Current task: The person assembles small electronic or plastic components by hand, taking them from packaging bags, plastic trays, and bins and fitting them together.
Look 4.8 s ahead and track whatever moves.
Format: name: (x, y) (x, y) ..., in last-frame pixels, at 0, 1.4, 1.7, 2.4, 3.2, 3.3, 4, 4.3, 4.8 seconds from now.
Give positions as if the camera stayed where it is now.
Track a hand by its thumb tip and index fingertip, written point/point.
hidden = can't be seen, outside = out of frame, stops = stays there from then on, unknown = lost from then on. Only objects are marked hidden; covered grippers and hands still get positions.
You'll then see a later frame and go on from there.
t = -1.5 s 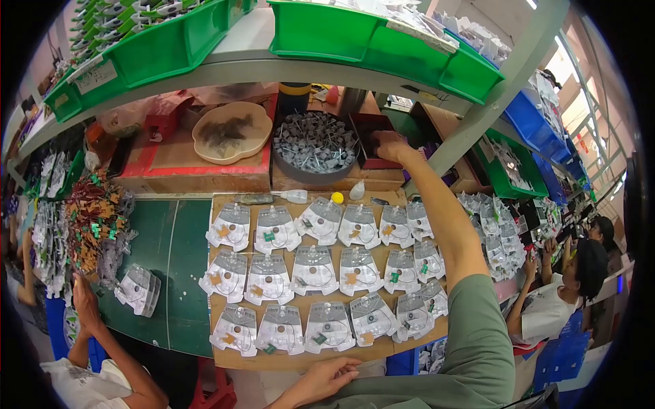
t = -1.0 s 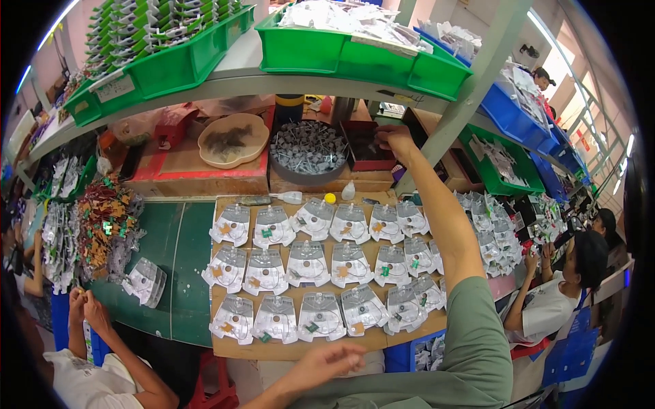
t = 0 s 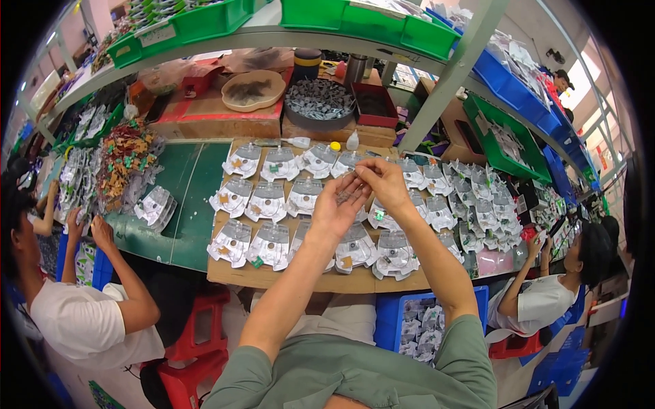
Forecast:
bunch of small metal springs: (344, 194) (352, 235) (351, 240) (348, 251) (357, 233) (353, 233) (349, 265) (342, 280) hidden
left hand: (338, 177)/(352, 175) (347, 237)/(349, 232) (345, 240)/(346, 236) (342, 243)/(343, 237) (351, 228)/(355, 225) (346, 225)/(350, 223) (345, 264)/(347, 258) (336, 280)/(339, 280) (318, 275)/(320, 282)
right hand: (359, 169)/(356, 167) (361, 238)/(357, 231) (356, 248)/(357, 232) (357, 252)/(356, 250) (363, 238)/(364, 229) (360, 237)/(361, 228) (355, 258)/(353, 266) (347, 278)/(351, 280) (322, 257)/(324, 253)

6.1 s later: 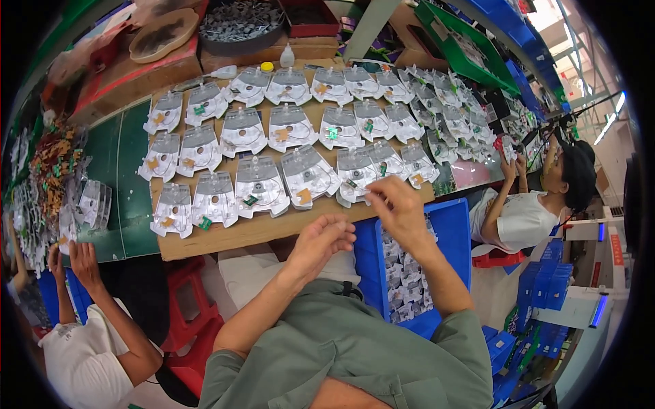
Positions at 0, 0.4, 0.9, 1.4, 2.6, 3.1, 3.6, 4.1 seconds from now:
white plastic housing with dark green circuit board: (356, 176) (356, 176) (356, 176) (356, 176) (356, 176) (356, 176) (349, 176) (400, 221)
left hand: (340, 220)/(347, 222) (344, 217)/(353, 209) (345, 216)/(353, 208) (341, 219)/(350, 212) (309, 216)/(320, 202) (234, 224)/(221, 206) (221, 199)/(215, 194) (214, 186)/(215, 183)
right hand: (370, 197)/(371, 191) (365, 186)/(368, 183) (364, 185)/(367, 181) (364, 179)/(368, 172) (321, 11)/(322, 15) (377, 152)/(377, 143) (363, 183)/(367, 174) (405, 235)/(408, 231)

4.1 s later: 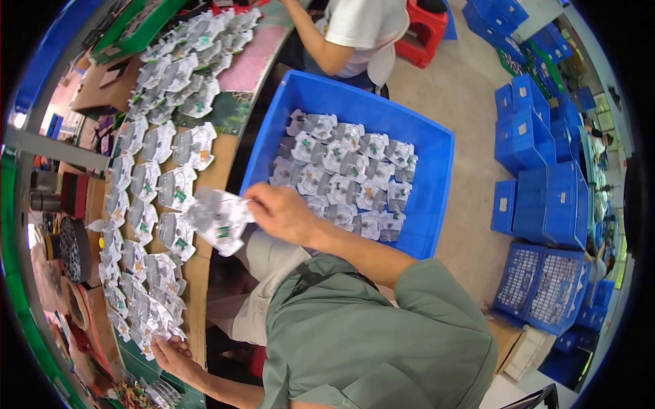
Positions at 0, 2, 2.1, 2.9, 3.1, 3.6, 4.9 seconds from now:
white plastic housing with orange circuit board: (166, 276) (166, 276) (166, 276) (166, 276) (166, 276) (178, 253) hidden
left hand: (156, 337)/(159, 331) (316, 228)/(314, 215) (315, 230)/(313, 217) (201, 305)/(192, 301) (182, 287)/(170, 286) (197, 290)/(177, 276) (226, 323)/(221, 310)
right hand: (251, 205)/(250, 198) (384, 187)/(381, 190) (385, 186)/(381, 189) (213, 212)/(211, 200) (182, 246)/(178, 232) (201, 227)/(195, 222) (176, 235)/(164, 221)

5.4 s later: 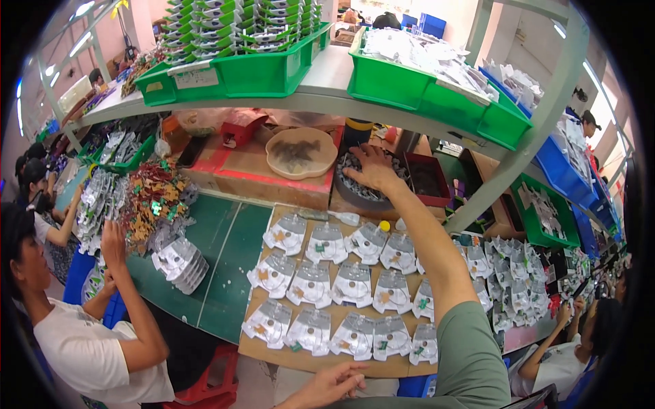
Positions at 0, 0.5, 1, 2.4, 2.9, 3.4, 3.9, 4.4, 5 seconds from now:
handful of small gray plastic parts: hidden hidden hidden (373, 149) (356, 226) (352, 291) (367, 294) (365, 304) (367, 317)
left hand: (359, 379)/(368, 368) (361, 381)/(366, 372) (253, 326)/(270, 324) (344, 354)/(343, 363) (329, 241)/(347, 238) (335, 266)/(352, 261) (361, 274)/(373, 264) (359, 277)/(369, 270) (372, 295)/(377, 293)
right hand: (347, 171)/(355, 149) (365, 175)/(368, 158) (355, 181)/(360, 162) (382, 137)/(376, 139) (357, 207)/(350, 209) (362, 294)/(363, 283) (384, 277)/(383, 268) (380, 290)/(377, 281) (393, 289)/(389, 290)

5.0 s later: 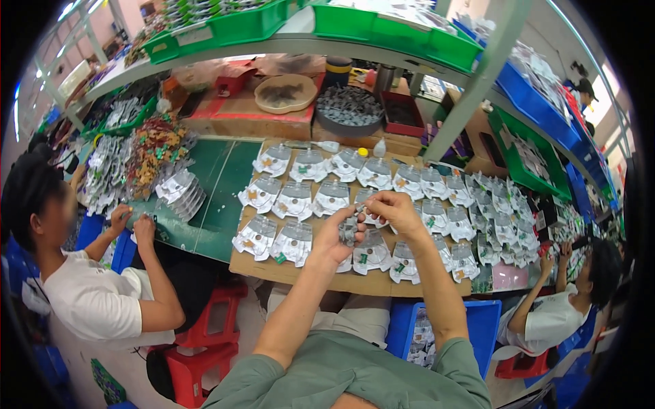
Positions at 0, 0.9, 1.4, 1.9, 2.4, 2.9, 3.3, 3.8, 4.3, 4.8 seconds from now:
handful of small gray plastic parts: (349, 230) (284, 247) (284, 246) (285, 247) (285, 248) (282, 244) (299, 246) (314, 230) stops
left hand: (351, 207)/(357, 208) (278, 225)/(297, 219) (274, 225)/(297, 221) (273, 221)/(299, 225) (272, 223)/(298, 227) (267, 216)/(296, 221) (282, 208)/(311, 216) (316, 209)/(327, 210) (314, 208)/(323, 209) (316, 208)/(321, 213)
right hand: (370, 200)/(368, 203) (284, 157)/(288, 156) (291, 157)/(293, 156) (289, 158)/(292, 156) (287, 158)/(290, 157) (280, 159)/(284, 147) (293, 229)/(287, 212) (332, 195)/(331, 193) (323, 204)/(321, 200) (318, 201)/(322, 198)

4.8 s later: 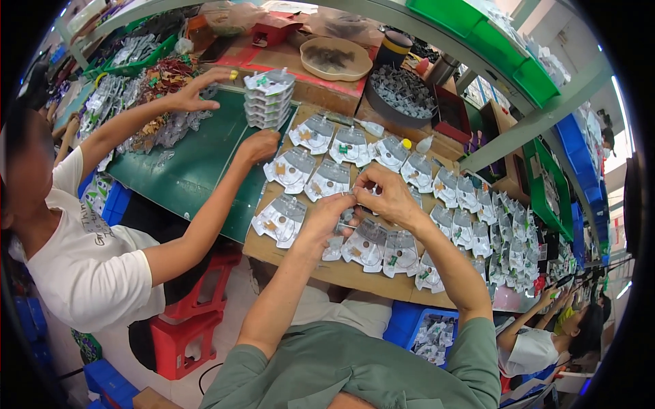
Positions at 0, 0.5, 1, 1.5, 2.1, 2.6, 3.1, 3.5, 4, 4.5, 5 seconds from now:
handful of small gray plastic parts: (345, 219) (305, 222) (291, 306) (298, 304) (307, 301) (308, 285) (302, 288) (301, 288) (304, 291) (296, 288) (292, 291)
small gray plastic part with metal pin: (322, 250) (315, 261) (315, 261) (315, 261) (315, 261) (315, 261) (315, 261) (315, 261) (315, 261) (315, 261) (323, 265)
left hand: (355, 198)/(359, 203) (309, 200)/(322, 201) (301, 293)/(304, 296) (320, 327)/(319, 321) (321, 301)/(325, 299) (318, 281)/(324, 278) (311, 278)/(320, 276) (309, 278)/(318, 277) (312, 281)/(322, 280) (297, 270)/(309, 268) (294, 272)/(302, 273)
right hand: (359, 190)/(362, 188) (355, 148)/(358, 148) (352, 138)/(357, 136) (355, 143)/(357, 145) (356, 150)/(357, 146) (353, 145)/(357, 148) (345, 137)/(353, 136) (341, 146)/(348, 142) (337, 145)/(339, 141) (328, 260)/(324, 246) (331, 271)/(332, 263)

